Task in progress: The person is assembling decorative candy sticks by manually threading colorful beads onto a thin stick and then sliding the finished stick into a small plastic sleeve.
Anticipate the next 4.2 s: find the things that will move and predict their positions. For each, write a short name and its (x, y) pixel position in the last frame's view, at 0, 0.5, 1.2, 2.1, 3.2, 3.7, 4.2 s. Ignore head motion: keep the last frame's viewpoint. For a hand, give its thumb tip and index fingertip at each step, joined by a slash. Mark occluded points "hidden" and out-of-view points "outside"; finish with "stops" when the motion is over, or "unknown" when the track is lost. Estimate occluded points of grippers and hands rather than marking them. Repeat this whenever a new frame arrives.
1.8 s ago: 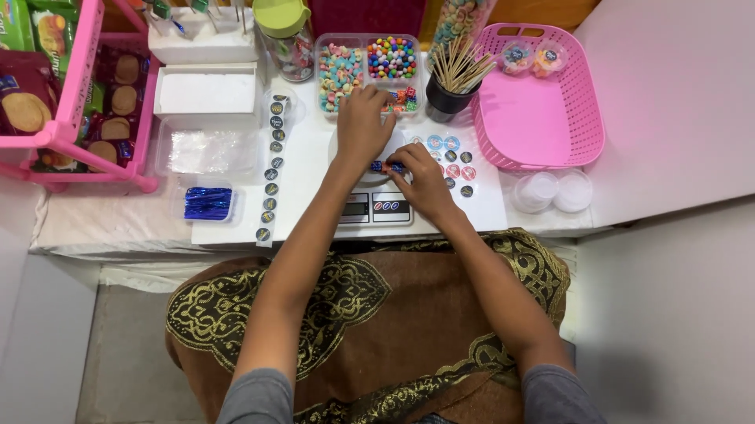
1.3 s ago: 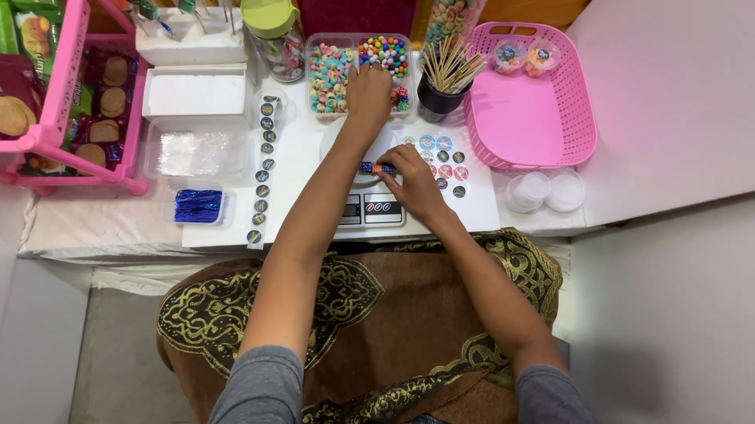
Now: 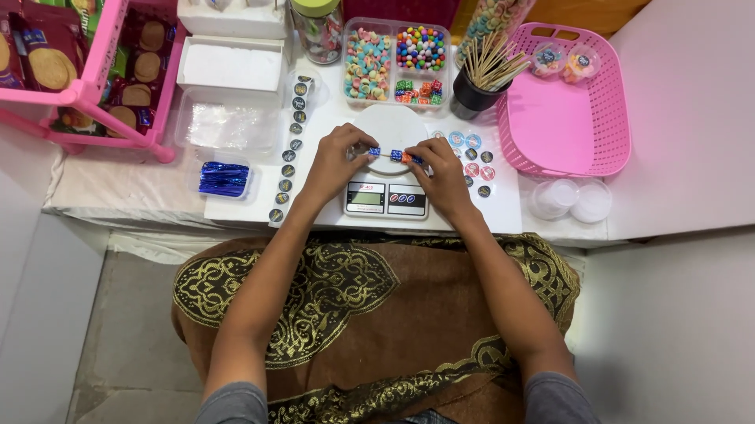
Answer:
blue cube bead: (374, 152) (381, 154) (384, 153) stops
left hand: (372, 158)/(376, 145) (379, 161)/(382, 148) (383, 161)/(386, 148) (384, 157)/(388, 147) (386, 162)/(389, 151) (388, 161)/(392, 150) (386, 163)/(389, 143)
right hand: (409, 163)/(406, 151) (409, 162)/(406, 151) (410, 161)/(406, 149) (410, 162)/(407, 149) (432, 160)/(426, 155) (425, 164)/(419, 151) (422, 163)/(419, 150)

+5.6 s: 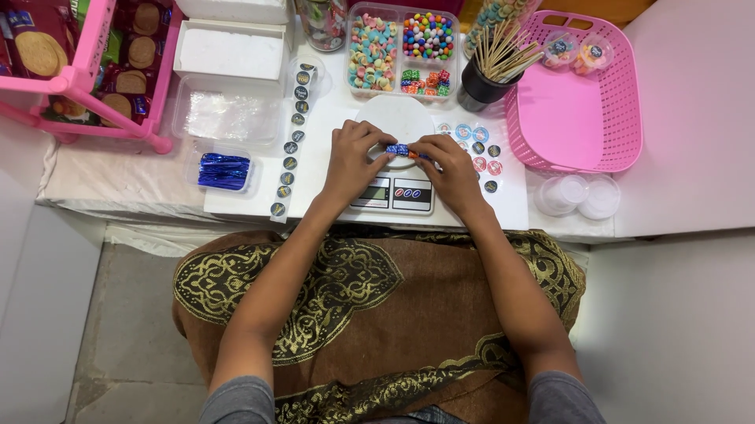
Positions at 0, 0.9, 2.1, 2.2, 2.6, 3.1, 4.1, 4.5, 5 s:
clear plastic sleeve: hidden hidden hidden hidden (253, 109) (366, 140) (397, 168) (393, 180) (406, 176)
left hand: (392, 153)/(394, 142) (377, 139)/(375, 126) (249, 127)/(245, 112) (245, 123)/(242, 112) (262, 102)/(262, 94) (357, 148)/(349, 140) (392, 167)/(391, 169) (400, 172)/(397, 173) (404, 193)/(414, 149)
right hand: (418, 160)/(409, 145) (417, 157)/(412, 145) (415, 156)/(416, 144) (415, 155)/(416, 143) (416, 160)/(419, 146) (407, 165)/(408, 152) (395, 193)/(388, 179) (389, 197)/(387, 197) (404, 178)/(404, 167)

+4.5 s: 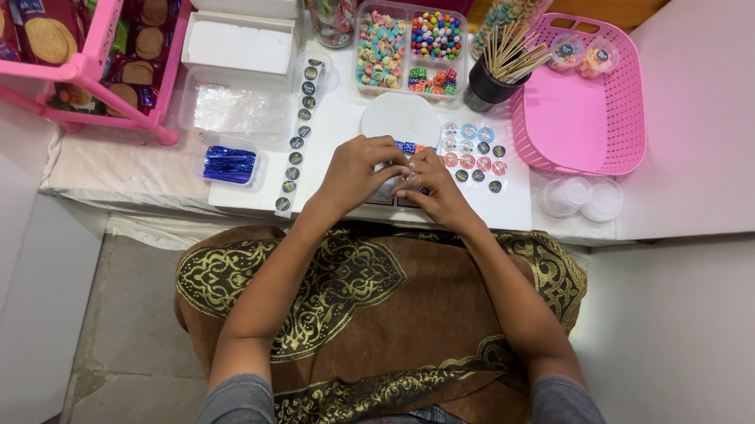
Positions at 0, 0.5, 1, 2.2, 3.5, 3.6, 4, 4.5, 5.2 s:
thin stick with blue and orange cube beads: (420, 148) (420, 148) (420, 148) (422, 150) (414, 154) (412, 156) (409, 158) (407, 157) (410, 152)
blue cube bead: (400, 145) (400, 145) (400, 145) (398, 145) (390, 150) (388, 153) (385, 156) (385, 154) hidden
clear plastic sleeve: (399, 178) (412, 174) (398, 163) (353, 152) (360, 157) (361, 158) (372, 160) (389, 161) (407, 146)
left hand: (406, 170)/(403, 171) (410, 191)/(421, 147) (388, 165)/(387, 151) (355, 162)/(349, 138) (363, 168)/(355, 142) (365, 169)/(357, 144) (377, 175)/(370, 148) (395, 175)/(390, 147) (409, 166)/(418, 118)
right hand: (394, 195)/(392, 195) (410, 176)/(410, 164) (419, 169)/(417, 162) (439, 158)/(435, 143) (434, 161)/(433, 154) (434, 162)/(432, 156) (430, 163)/(429, 160) (428, 162)/(428, 160) (431, 157)/(431, 154)

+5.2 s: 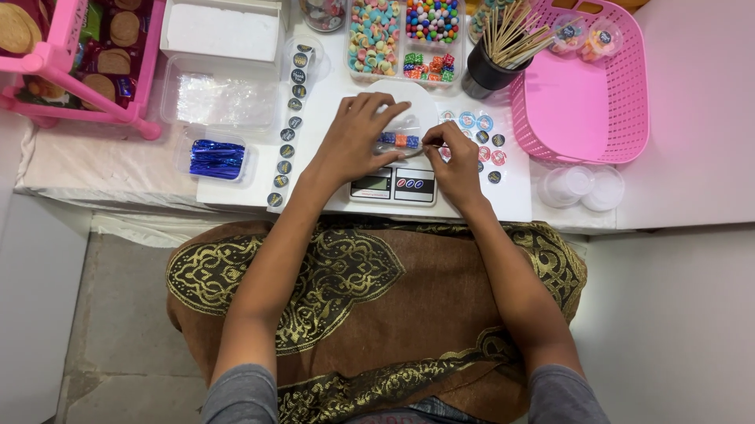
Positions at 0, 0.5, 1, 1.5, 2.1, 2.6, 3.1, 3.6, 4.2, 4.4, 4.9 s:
left hand: (401, 155)/(409, 105) (394, 157)/(404, 130) (391, 146)/(391, 131) (388, 144)/(387, 132) (385, 145)/(380, 135) (384, 146)/(381, 134) (378, 150)/(383, 131) (388, 148)/(390, 134) (395, 145)/(392, 136) stops
right hand: (424, 145)/(424, 141) (424, 145)/(424, 141) (427, 137)/(428, 130) (404, 145)/(405, 141) (405, 144)/(404, 143) (404, 145)/(405, 143) (405, 146)/(405, 143) (408, 146)/(406, 143) (408, 146)/(405, 144) (410, 147)/(408, 141) (420, 149)/(422, 147)

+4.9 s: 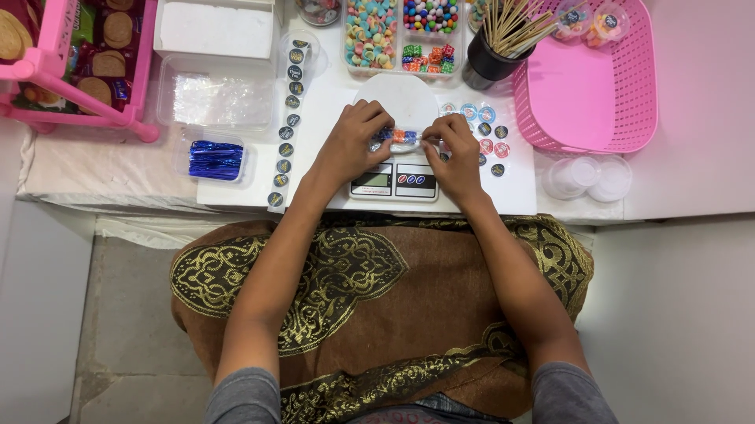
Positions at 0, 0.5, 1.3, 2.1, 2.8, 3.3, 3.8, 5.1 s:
thin stick with blue and orange cube beads: (399, 135) (397, 135) (395, 136) (396, 137) (400, 131) (391, 133) (385, 135) (394, 118)
blue cube bead: hidden hidden hidden hidden (378, 127) (369, 130) (361, 133) (369, 113)
clear plastic sleeve: (402, 138) (404, 139) (402, 138) (404, 139) (405, 133) (404, 136) (397, 134) (398, 119)
left hand: (393, 137)/(391, 129) (395, 142)/(397, 128) (392, 142)/(394, 129) (400, 145)/(402, 128) (387, 146)/(388, 121) (388, 146)/(395, 127) (354, 121)/(353, 79) (357, 117)/(360, 94)
right hand: (422, 141)/(424, 139) (416, 139)/(416, 137) (420, 138)/(416, 138) (408, 144)/(414, 133) (447, 139)/(444, 128) (438, 140)/(433, 137) (438, 141)/(438, 134) (447, 128)/(447, 123)

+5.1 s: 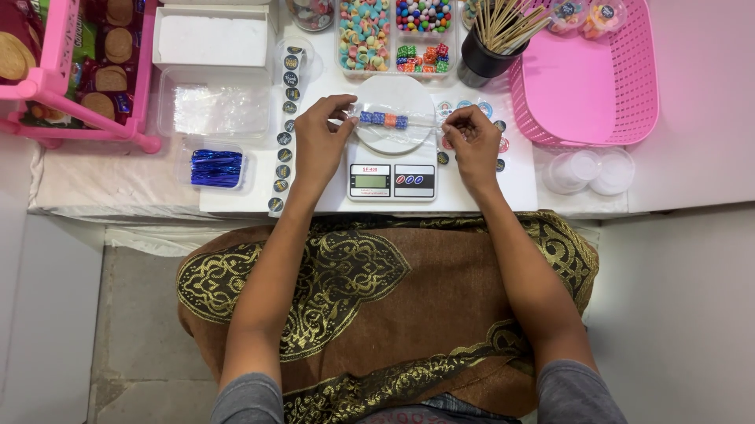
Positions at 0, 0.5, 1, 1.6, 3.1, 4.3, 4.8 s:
thin stick with blue and orange cube beads: (390, 120) (398, 120) (397, 121) (398, 123) (396, 133) (394, 139) (389, 132)
clear plastic sleeve: (395, 121) (408, 122) (409, 124) (401, 130) (398, 136) (399, 141) (395, 134)
left hand: (354, 121)/(356, 98) (389, 128)/(396, 119) (391, 129)/(402, 118) (392, 129)/(400, 121) (405, 141)/(405, 124) (403, 145)/(402, 134) (392, 143)/(394, 124)
right hand: (444, 128)/(445, 123) (441, 128)/(444, 124) (438, 129)/(440, 125) (402, 142)/(406, 124) (405, 133)/(406, 133) stops

